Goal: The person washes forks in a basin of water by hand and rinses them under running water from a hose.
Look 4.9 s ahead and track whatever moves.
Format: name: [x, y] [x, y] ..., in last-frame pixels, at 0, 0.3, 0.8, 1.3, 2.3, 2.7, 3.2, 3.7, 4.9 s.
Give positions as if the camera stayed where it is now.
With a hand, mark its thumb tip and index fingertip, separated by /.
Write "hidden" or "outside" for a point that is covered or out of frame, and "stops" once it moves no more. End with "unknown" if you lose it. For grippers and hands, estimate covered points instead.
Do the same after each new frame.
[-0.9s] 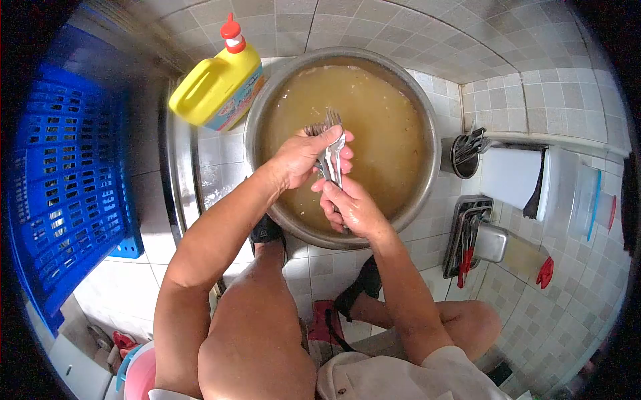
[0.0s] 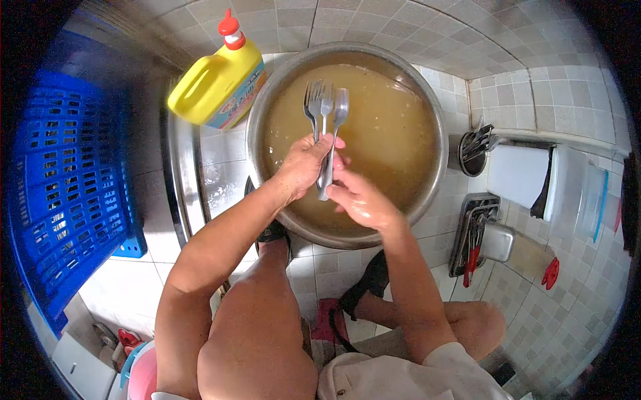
bunch of metal forks: [325, 135] [340, 140] [363, 134] [350, 142] [342, 138] [340, 143] [344, 143] [344, 148] [349, 172]
left hand: [328, 130]/[339, 145] [335, 135]/[337, 164] [351, 151]/[359, 170] [344, 150]/[348, 172] [335, 155]/[340, 176] [340, 166]/[339, 178] [334, 163]/[339, 187] [337, 164]/[342, 179] [342, 181]/[340, 200]
right hand: [333, 178]/[328, 177] [350, 142]/[338, 150] [361, 130]/[354, 130] [356, 141]/[347, 132] [350, 137]/[339, 138] [349, 143]/[351, 149] [353, 140]/[354, 142] [359, 138]/[352, 137] [365, 125]/[366, 125]

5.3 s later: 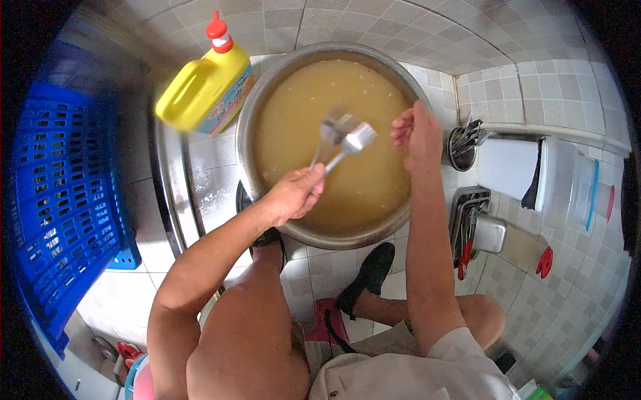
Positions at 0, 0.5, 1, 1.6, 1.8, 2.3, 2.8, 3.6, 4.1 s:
bunch of metal forks: [332, 152] [337, 167] [349, 162] [451, 211] [477, 208] [483, 48] [495, 12] [493, 3] [488, 18]
left hand: [321, 164]/[317, 189] [339, 211]/[334, 219] [328, 155]/[324, 151] [486, 161]/[448, 156] [543, 139]/[473, 125] unknown
right hand: [417, 104]/[401, 114] [327, 166]/[319, 176] [347, 173]/[338, 179] [442, 231]/[416, 231] [471, 234]/[440, 230] [482, 51]/[468, 42] [496, 23]/[481, 18] [496, 19]/[478, 19] [493, 35]/[481, 44]

